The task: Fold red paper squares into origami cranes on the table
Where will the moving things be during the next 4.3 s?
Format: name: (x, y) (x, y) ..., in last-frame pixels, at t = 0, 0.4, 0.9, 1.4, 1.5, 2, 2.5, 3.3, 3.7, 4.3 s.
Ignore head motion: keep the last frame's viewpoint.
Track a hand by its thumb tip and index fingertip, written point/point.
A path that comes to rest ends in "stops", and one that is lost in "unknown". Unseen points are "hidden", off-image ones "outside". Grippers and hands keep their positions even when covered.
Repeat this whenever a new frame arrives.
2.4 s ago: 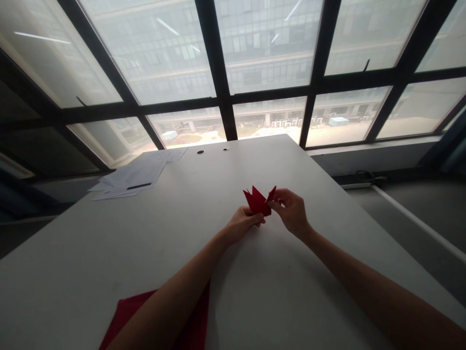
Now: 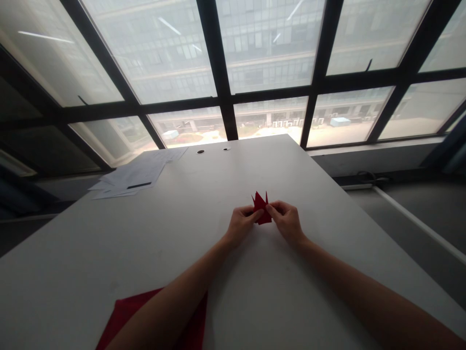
red origami crane: (261, 209) (264, 213) (265, 218) (264, 215) (264, 215) (264, 219) (264, 220) (265, 216) (266, 212) (265, 212)
left hand: (264, 210)/(267, 212) (267, 215)/(269, 217) (269, 219)/(271, 219) (262, 209)/(263, 215) (262, 208)/(262, 215) (262, 207)/(263, 215) (259, 208)/(260, 213) (257, 210)/(256, 208) (260, 210)/(258, 209) (262, 210)/(263, 209)

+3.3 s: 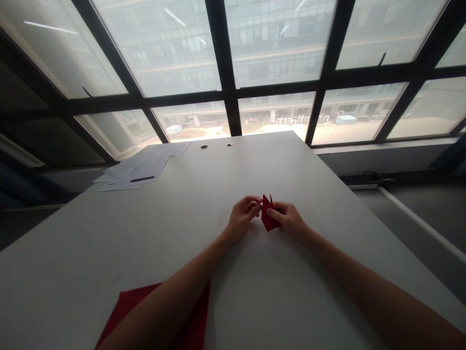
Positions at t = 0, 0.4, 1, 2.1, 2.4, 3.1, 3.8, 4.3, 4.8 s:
red origami crane: (269, 214) (270, 209) (270, 210) (266, 205) (268, 203) (262, 211) (264, 205) (265, 200) (264, 197)
right hand: (267, 210)/(263, 212) (269, 207)/(266, 207) (268, 207)/(266, 208) (269, 205)/(265, 205) (270, 203)/(268, 206) (266, 211)/(264, 214) (268, 205)/(267, 210) (269, 204)/(267, 206) (271, 203)/(272, 198)

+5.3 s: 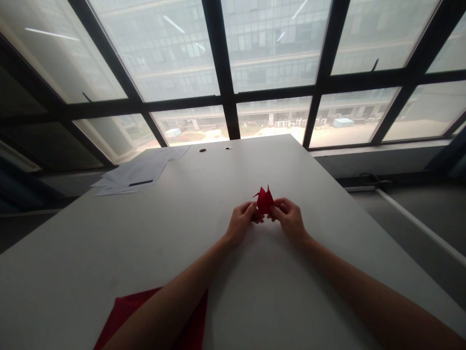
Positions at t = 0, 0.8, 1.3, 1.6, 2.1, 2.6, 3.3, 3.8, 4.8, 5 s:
red origami crane: (264, 201) (263, 206) (265, 207) (263, 208) (263, 213) (263, 212) (263, 212) (262, 210) (246, 210) (246, 210)
left hand: (256, 202)/(263, 208) (263, 210)/(259, 204) (263, 209)/(262, 203) (262, 209)/(262, 206) (263, 211)/(262, 212) (260, 207)/(260, 215) (262, 210)/(261, 212) (258, 204)/(260, 211) (207, 205)/(212, 201) (197, 216)/(201, 210)
right hand: (270, 206)/(272, 206) (268, 209)/(274, 203) (267, 209)/(267, 200) (266, 209)/(266, 207) (265, 209)/(265, 211) (266, 208)/(265, 211) (265, 208)/(265, 210) (265, 205)/(265, 207) (248, 205)/(247, 202) (254, 207)/(252, 201)

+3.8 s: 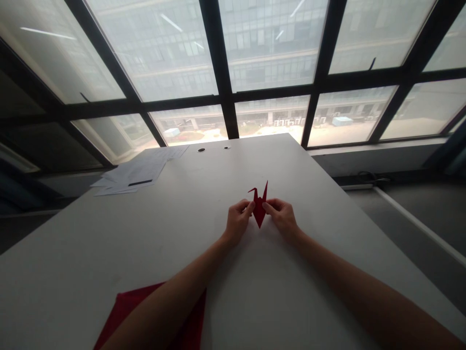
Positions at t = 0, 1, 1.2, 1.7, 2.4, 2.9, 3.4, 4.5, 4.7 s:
red origami crane: (259, 208) (243, 209) stops
stack of red paper squares: (155, 319) (155, 319) (155, 319) outside (235, 287) (235, 287) (242, 285) (168, 320) (164, 315)
red paper square: hidden hidden hidden hidden hidden hidden (241, 285) (291, 263) (285, 269)
left hand: (255, 202)/(257, 209) (205, 204)/(211, 200) (196, 214)/(199, 208) (187, 319)/(197, 285) (237, 254)/(244, 237) (188, 265)/(194, 248) (203, 274)/(209, 254) (187, 285)/(192, 250) (273, 276)/(269, 242)
right hand: (263, 203)/(263, 205) (246, 203)/(245, 201) (252, 206)/(250, 200) (246, 203)/(245, 202) (258, 220)/(254, 217) (251, 278)/(244, 259) (265, 248)/(267, 229) (305, 229)/(301, 217) (288, 241)/(281, 228)

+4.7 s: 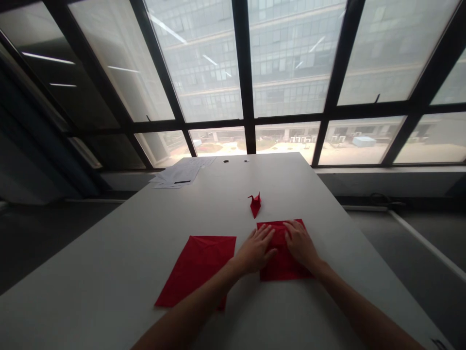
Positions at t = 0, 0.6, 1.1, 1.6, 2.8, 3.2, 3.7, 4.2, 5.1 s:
red paper square: (284, 250) (284, 257) (285, 252) (283, 251) (283, 241) (285, 239) (282, 238) (285, 239) (286, 239)
right hand: (289, 231)/(284, 223) (302, 238)/(294, 227) (291, 239)/(284, 226) (285, 244)/(281, 228) (297, 235)/(290, 236) (304, 229)/(301, 230) (300, 227)/(304, 215) (300, 229)/(300, 214) (298, 238)/(299, 224)

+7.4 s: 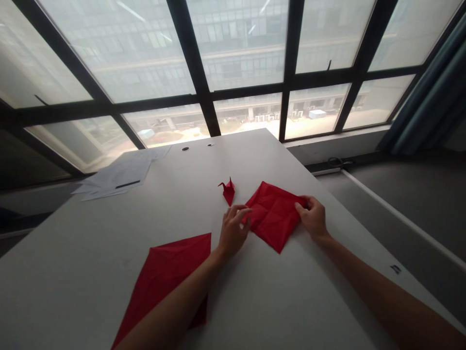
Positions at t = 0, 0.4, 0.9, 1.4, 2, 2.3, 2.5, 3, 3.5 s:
red paper square: (273, 214) (271, 211) (262, 222) (260, 224) (262, 224) (263, 224) (267, 224) (270, 217) (268, 217)
left hand: (249, 217)/(252, 210) (259, 228)/(262, 217) (235, 211)/(239, 202) (266, 234)/(267, 215) (255, 219)/(247, 205) (254, 218)/(253, 207) (251, 216)/(251, 203) (239, 209)/(244, 202) (229, 206)/(237, 200)
right hand: (296, 202)/(298, 197) (294, 205)/(295, 201) (277, 230)/(266, 220) (267, 238)/(265, 218) (272, 229)/(269, 217) (269, 239)/(265, 223) (275, 232)/(267, 229) (276, 227)/(269, 222) (279, 207)/(273, 211)

